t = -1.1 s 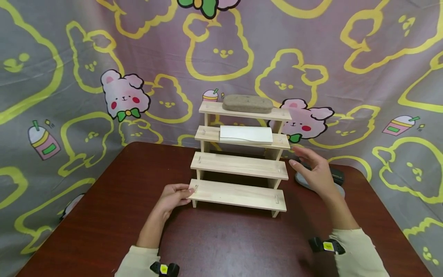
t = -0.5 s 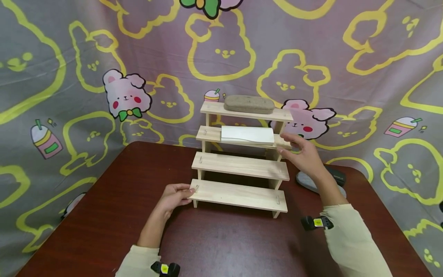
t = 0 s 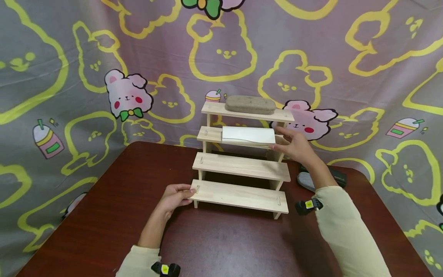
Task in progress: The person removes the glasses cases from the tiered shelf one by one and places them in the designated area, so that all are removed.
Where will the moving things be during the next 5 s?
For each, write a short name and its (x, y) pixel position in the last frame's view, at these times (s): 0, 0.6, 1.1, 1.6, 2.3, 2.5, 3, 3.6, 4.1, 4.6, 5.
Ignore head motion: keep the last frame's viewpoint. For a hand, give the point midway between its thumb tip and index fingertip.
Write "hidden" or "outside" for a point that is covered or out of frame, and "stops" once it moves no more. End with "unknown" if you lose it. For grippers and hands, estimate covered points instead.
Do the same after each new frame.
white glasses case: (248, 135) (249, 135) (249, 136) (250, 135) (250, 136) (250, 135) (250, 135) (251, 136) (256, 137) (261, 137) (263, 139)
right hand: (273, 137) (267, 136) (266, 136) (267, 137) (268, 137) (268, 137) (268, 138) (269, 139) (273, 142) (279, 142) (282, 144)

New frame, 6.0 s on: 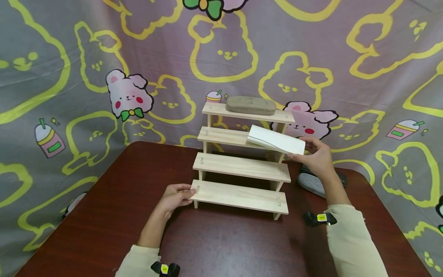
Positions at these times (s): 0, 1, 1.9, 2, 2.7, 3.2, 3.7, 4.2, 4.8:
white glasses case: (276, 141) (286, 144) (296, 148) (297, 149) (306, 154) (310, 157) (316, 161) (321, 164) (326, 171)
right hand: (294, 147) (303, 151) (314, 157) (315, 158) (323, 164) (328, 168) (333, 172) (339, 175) (345, 181)

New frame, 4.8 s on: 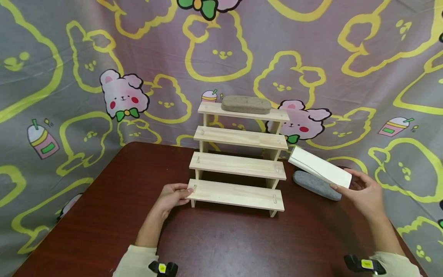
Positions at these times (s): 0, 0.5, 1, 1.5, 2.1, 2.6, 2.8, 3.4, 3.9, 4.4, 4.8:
white glasses case: (320, 168) (321, 176) (322, 185) (324, 193) (321, 198) (321, 201) stops
right hand: (338, 178) (340, 185) (340, 195) (342, 202) (340, 206) (339, 210) stops

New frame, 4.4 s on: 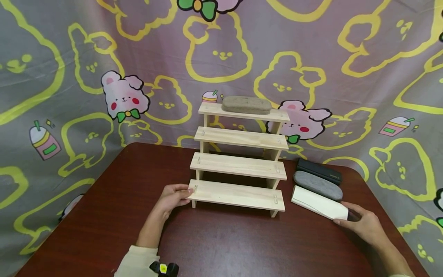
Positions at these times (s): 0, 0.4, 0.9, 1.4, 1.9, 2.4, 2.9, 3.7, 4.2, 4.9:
white glasses case: (320, 204) (319, 204) (317, 203) (317, 204) (308, 202) stops
right hand: (338, 213) (338, 212) (339, 212) (340, 212) (336, 207) (328, 193) (319, 183) (305, 166) (296, 155) (291, 138)

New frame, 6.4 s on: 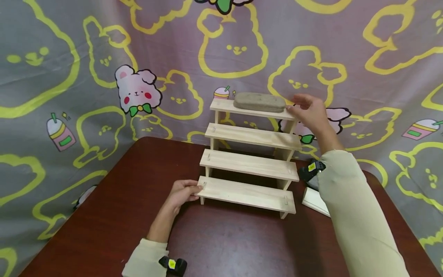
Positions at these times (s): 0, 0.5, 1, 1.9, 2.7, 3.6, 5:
tan oval glasses case: (260, 102) (260, 102) (260, 103) (259, 102) (259, 102) (261, 104) (272, 99)
right hand: (290, 101) (284, 97) (277, 98) (274, 103) (274, 102) (273, 104) (286, 100)

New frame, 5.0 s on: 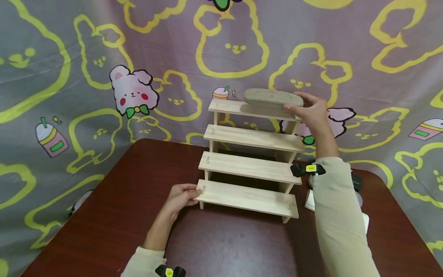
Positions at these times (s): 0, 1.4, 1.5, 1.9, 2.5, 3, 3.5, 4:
tan oval glasses case: (273, 100) (307, 102) (311, 104) (328, 108) (347, 116) (354, 121) (354, 134) (357, 151)
right hand: (288, 101) (325, 105) (329, 107) (346, 112) (367, 121) (374, 128) (376, 142) (379, 160)

